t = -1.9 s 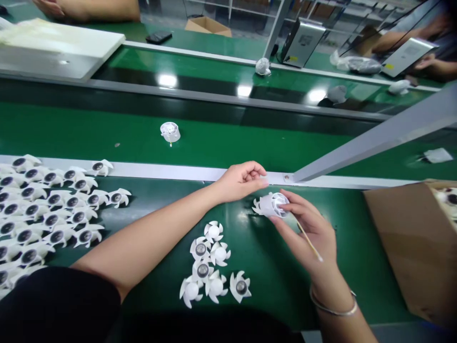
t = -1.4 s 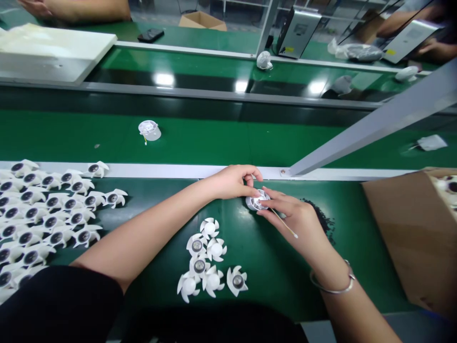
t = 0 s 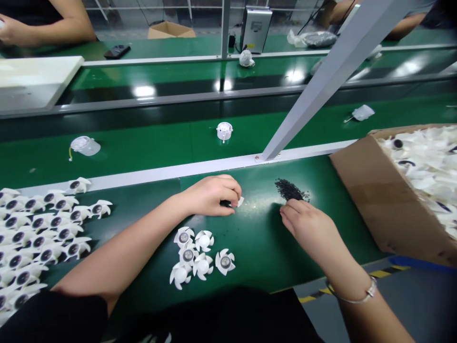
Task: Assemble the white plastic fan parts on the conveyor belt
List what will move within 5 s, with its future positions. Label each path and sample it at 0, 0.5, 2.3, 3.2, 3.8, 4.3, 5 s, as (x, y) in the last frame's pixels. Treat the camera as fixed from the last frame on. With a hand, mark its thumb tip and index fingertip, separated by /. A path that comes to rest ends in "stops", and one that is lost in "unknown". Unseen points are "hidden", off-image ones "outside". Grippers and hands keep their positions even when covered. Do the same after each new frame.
white round fan housing with wire: (363, 112) (363, 112) (339, 123) (230, 197) (241, 92) stops
left hand: (235, 208)/(235, 210) (232, 211)/(234, 202) (231, 205)/(235, 191) (235, 192)/(226, 189) (205, 147)/(200, 150) (321, 197)/(331, 175) outside
right hand: (285, 212)/(285, 217) (241, 206)/(240, 210) (318, 123)/(349, 111) (237, 204)/(231, 198) (265, 174)/(273, 144) outside outside

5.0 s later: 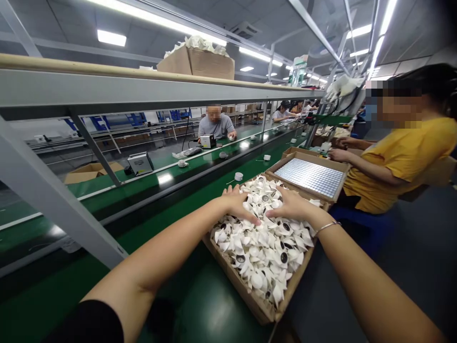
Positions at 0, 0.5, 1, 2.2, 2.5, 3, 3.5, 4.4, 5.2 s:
bunch of white fan impellers: (261, 197) (261, 201) (262, 204) (260, 204) (260, 203) (259, 195) (234, 195) outside outside
left hand: (258, 224)/(248, 190) (262, 223)/(253, 193) (261, 226)/(255, 196) (257, 223)/(254, 197) (256, 223)/(256, 198) (254, 213)/(255, 193) (224, 219)/(227, 199) outside outside
right hand: (268, 212)/(274, 186) (271, 215)/(263, 189) (271, 217)/(261, 192) (270, 215)/(259, 190) (264, 216)/(256, 191) (261, 208)/(255, 186) (235, 213)/(229, 185) outside outside

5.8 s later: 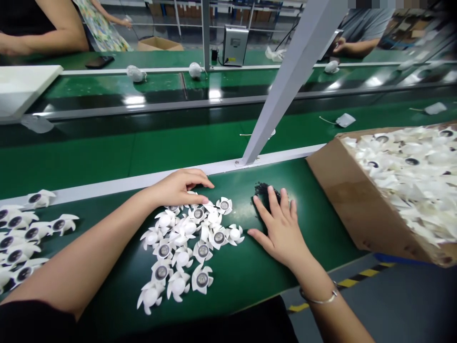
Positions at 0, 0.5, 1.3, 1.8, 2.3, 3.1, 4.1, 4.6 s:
white round fan housing with wire: (272, 132) (272, 132) (272, 132) (272, 132) (272, 132) (272, 132) (272, 132) (190, 147)
white plastic fan impeller: (194, 197) (207, 197) (212, 185) (213, 188) (215, 184) (212, 184) stops
left hand: (207, 201)/(213, 189) (204, 191)/(197, 197) (217, 187)/(219, 178) (217, 191)/(218, 184) (213, 195)/(220, 182) (211, 192)/(217, 183) (210, 192)/(218, 182) (210, 194)/(218, 175)
right hand: (250, 225)/(255, 196) (251, 222)/(258, 194) (245, 230)/(251, 199) (267, 209)/(263, 208) (258, 205)/(257, 210) (221, 181)/(220, 185) (210, 168)/(204, 168) (163, 152)/(154, 146)

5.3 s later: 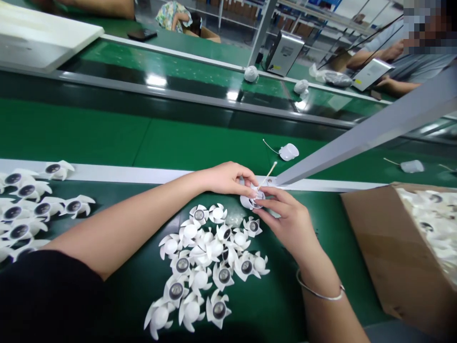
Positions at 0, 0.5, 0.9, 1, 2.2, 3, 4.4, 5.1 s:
white round fan housing with wire: (251, 197) (253, 204) (21, 143) stops
white round fan housing with wire: (288, 152) (288, 152) (288, 152) (288, 152) (288, 152) (288, 152) (261, 216) (231, 139)
white plastic fan impeller: (253, 226) (253, 226) (253, 226) (253, 226) (252, 198) (253, 199) hidden hidden
white plastic fan impeller: hidden hidden hidden hidden (219, 214) (219, 214) (219, 214) (233, 208)
left hand: (255, 197)/(258, 187) (256, 184)/(255, 171) (264, 211)/(258, 201) (263, 225)/(261, 210) (248, 207)/(264, 190) (250, 209)/(257, 195) (250, 192)/(241, 187) (232, 219)/(237, 216)
right hand: (257, 207)/(252, 203) (254, 210)/(252, 206) (290, 207)/(288, 203) (294, 214)/(291, 213) (255, 200)/(256, 203) (232, 153)/(216, 131) (259, 218)/(254, 213) (290, 219)/(284, 225)

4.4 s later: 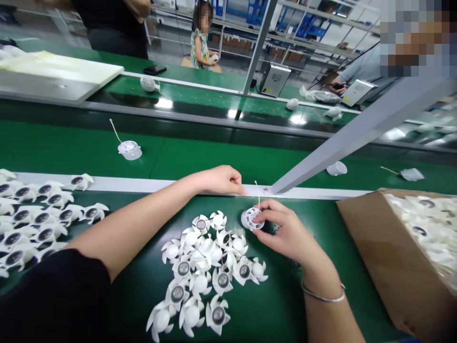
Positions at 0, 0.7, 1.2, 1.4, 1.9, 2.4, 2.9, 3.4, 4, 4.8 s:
white round fan housing with wire: (252, 218) (126, 155) stops
white round fan housing with wire: (336, 169) (336, 169) (336, 169) (336, 169) (336, 169) (336, 169) (336, 169) (336, 169) (254, 165) (248, 212)
white plastic fan impeller: (218, 220) (231, 215) (246, 209) (246, 214) (245, 215) (245, 216) (244, 217) (247, 216) (246, 215) hidden
left hand: (245, 199)/(237, 195) (229, 224)/(234, 222) (246, 223)/(255, 212) (243, 225)/(251, 212) (243, 225)/(247, 216) (243, 225)/(247, 216) (243, 226)/(248, 216) (242, 224)/(250, 215) (241, 225)/(250, 210) (250, 206)/(248, 201)
right hand: (255, 224)/(250, 219) (285, 225)/(280, 232) (282, 224)/(280, 231) (271, 220)/(270, 224) (251, 219)/(252, 223) (250, 218)/(250, 221) (252, 218)/(250, 222) (272, 205)/(269, 205) (252, 169)/(250, 161) (252, 218)/(247, 215)

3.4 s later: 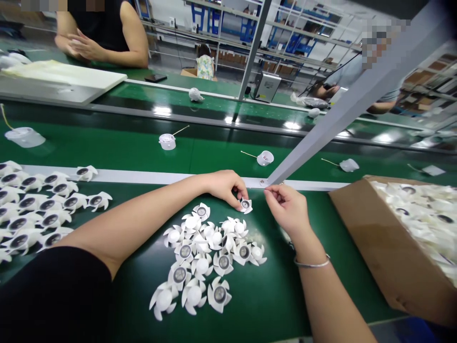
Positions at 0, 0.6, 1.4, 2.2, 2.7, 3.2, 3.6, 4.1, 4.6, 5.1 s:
white round fan housing with wire: (265, 158) (250, 157) (247, 195) (167, 153) stops
white round fan housing with wire: (348, 165) (348, 165) (348, 165) (348, 165) (348, 165) (348, 165) (348, 165) (348, 165) (348, 165) (250, 160)
white plastic fan impeller: hidden hidden (229, 224) (234, 205) (246, 201) (247, 208) (246, 208) (248, 207) (247, 209) (245, 205)
left hand: (240, 210)/(247, 203) (239, 211)/(248, 199) (247, 193)/(246, 191) (236, 208)/(235, 198) (246, 212)/(248, 198) (243, 216)/(249, 207) (243, 215)/(248, 207) (243, 215)/(248, 206) (240, 214)/(247, 205) (238, 214)/(245, 202)
right hand: (268, 192)/(265, 193) (248, 162)/(246, 155) (249, 205)/(244, 202) (281, 214)/(280, 219) (277, 215)/(277, 222) (255, 210)/(255, 214) (252, 209)/(253, 213) (254, 218)/(250, 219) (260, 179)/(253, 176) (249, 167)/(252, 159)

